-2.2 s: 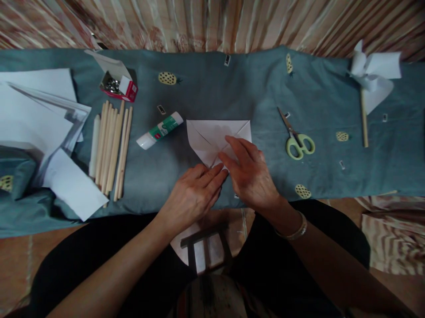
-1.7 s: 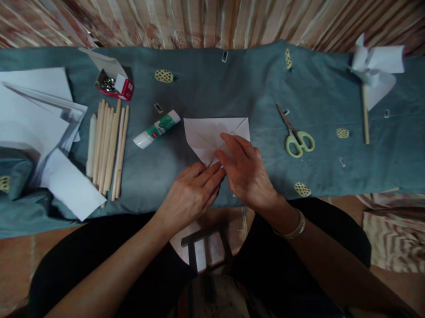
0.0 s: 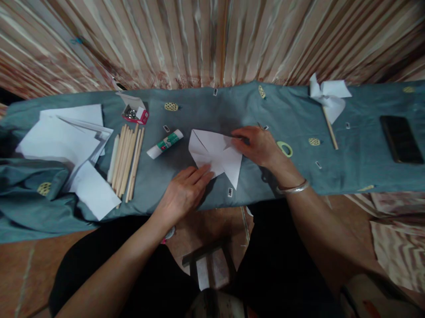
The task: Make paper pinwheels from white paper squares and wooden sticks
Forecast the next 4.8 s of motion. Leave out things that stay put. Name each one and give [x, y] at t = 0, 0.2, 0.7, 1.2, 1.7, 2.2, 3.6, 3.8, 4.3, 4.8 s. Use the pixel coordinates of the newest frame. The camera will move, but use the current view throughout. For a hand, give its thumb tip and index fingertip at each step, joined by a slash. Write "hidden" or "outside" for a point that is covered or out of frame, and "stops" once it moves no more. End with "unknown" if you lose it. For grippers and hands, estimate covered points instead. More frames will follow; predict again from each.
white paper square folded into pinwheel blades: [215, 157] [217, 159] [217, 168] [218, 169] stops
left hand: [205, 183]/[213, 174] [197, 179]/[205, 172] [222, 197]/[224, 183] [222, 194]/[222, 190] [222, 197]/[222, 195] [221, 196]/[222, 195] [222, 194]/[229, 187] stops
right hand: [234, 141]/[229, 137] [237, 145]/[233, 143] [244, 171]/[243, 166] [251, 173]/[245, 169] [236, 181]/[232, 178] [229, 172]/[228, 173] [231, 178]/[222, 178] [231, 178]/[222, 178] [231, 179]/[221, 177] [230, 179]/[216, 176]

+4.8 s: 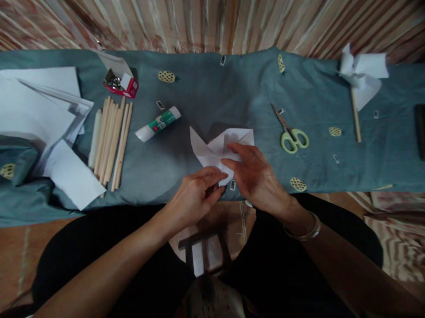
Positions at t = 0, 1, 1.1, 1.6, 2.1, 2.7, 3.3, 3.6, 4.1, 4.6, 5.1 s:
left hand: [223, 187]/[233, 178] [226, 190]/[228, 183] [226, 189]/[227, 184] [226, 190]/[227, 184] [224, 190]/[227, 183] [226, 189]/[228, 183] [225, 191]/[226, 182] [224, 189]/[228, 181] [207, 174]/[220, 171] [210, 175]/[217, 168] [208, 171]/[214, 166]
right hand: [233, 170]/[218, 165] [229, 171]/[210, 162] [228, 171]/[208, 161] [231, 172]/[215, 165] [232, 172]/[217, 166] [229, 170]/[211, 164] [233, 167]/[216, 163] [242, 137]/[231, 123] [250, 143]/[242, 140] [253, 158]/[252, 160] [253, 158]/[253, 161]

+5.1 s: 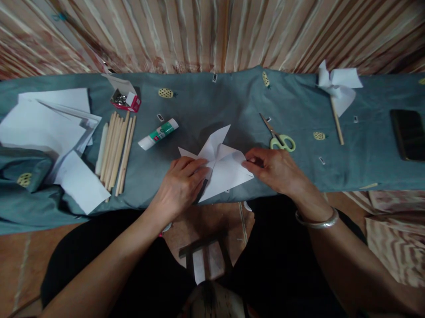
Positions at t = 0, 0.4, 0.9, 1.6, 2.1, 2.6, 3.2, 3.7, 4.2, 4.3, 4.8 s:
left hand: [204, 176]/[209, 171] [205, 176]/[211, 171] [206, 175]/[211, 170] [207, 175]/[211, 171] [209, 176]/[212, 173] [210, 175]/[212, 175] [211, 174]/[211, 175] [210, 176]/[210, 176] [208, 177]/[210, 175] [208, 177]/[209, 176] [209, 179]/[207, 183]
right hand: [245, 163]/[246, 165] [246, 163]/[246, 165] [245, 164]/[246, 166] [246, 164]/[246, 165] [252, 170]/[242, 168] [250, 175]/[244, 178] [250, 172]/[247, 180] [251, 172]/[244, 168] [238, 178]/[234, 173] [237, 174]/[232, 171] [229, 168]/[219, 168]

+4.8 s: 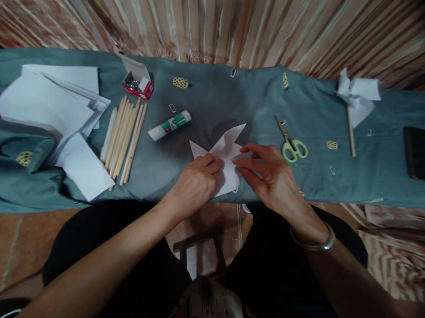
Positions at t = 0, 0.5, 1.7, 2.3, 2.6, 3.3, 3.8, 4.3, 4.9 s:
left hand: [218, 177]/[214, 181] [218, 178]/[217, 176] [218, 173]/[220, 174] [220, 174]/[220, 175] [220, 174]/[219, 175] [220, 174]/[218, 178] [217, 172]/[223, 165] [195, 168]/[203, 167] [216, 178]/[232, 160]
right hand: [242, 167]/[231, 166] [235, 163]/[230, 165] [235, 161]/[231, 165] [235, 161]/[232, 165] [234, 163]/[226, 163] [232, 166]/[218, 160] [238, 169]/[219, 162] [239, 171]/[223, 162] [241, 172]/[222, 161]

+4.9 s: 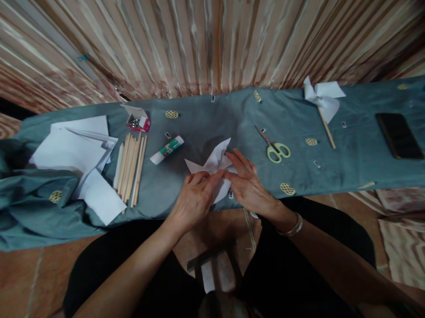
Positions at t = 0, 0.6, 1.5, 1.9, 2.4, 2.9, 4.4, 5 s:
left hand: [212, 189]/[222, 171] [210, 184]/[221, 164] [209, 182]/[218, 156] [209, 183]/[218, 158] [211, 184]/[221, 163] [211, 184]/[223, 162] [198, 183]/[197, 174] [215, 176]/[216, 172]
right hand: [234, 180]/[216, 173] [230, 180]/[215, 172] [229, 183]/[217, 173] [230, 182]/[217, 174] [230, 183]/[217, 171] [228, 180]/[216, 173] [225, 178]/[214, 175] [229, 177]/[215, 175]

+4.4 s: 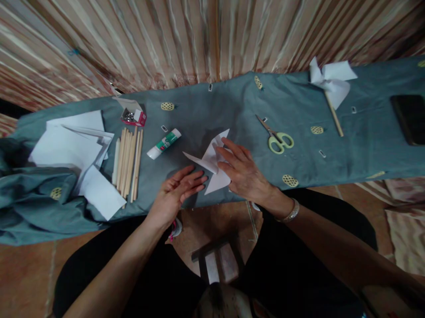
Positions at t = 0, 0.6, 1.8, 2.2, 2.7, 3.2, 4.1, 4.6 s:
white paper square folded into pinwheel blades: [216, 163] [218, 163] [205, 165] [205, 162] [200, 152] [204, 152] [208, 155] [192, 150]
left hand: [195, 177]/[195, 168] [213, 169]/[213, 165] [211, 166]/[207, 162] [209, 165]/[204, 160] [202, 155]/[198, 151] [204, 155]/[200, 147] [208, 156]/[203, 149] [191, 152]/[187, 147]
right hand: [224, 172]/[213, 168] [228, 170]/[214, 169] [222, 183]/[203, 164] [222, 181]/[203, 163] [232, 152]/[225, 123] [205, 154]/[209, 133] [207, 157]/[210, 141] [216, 138]/[216, 130]

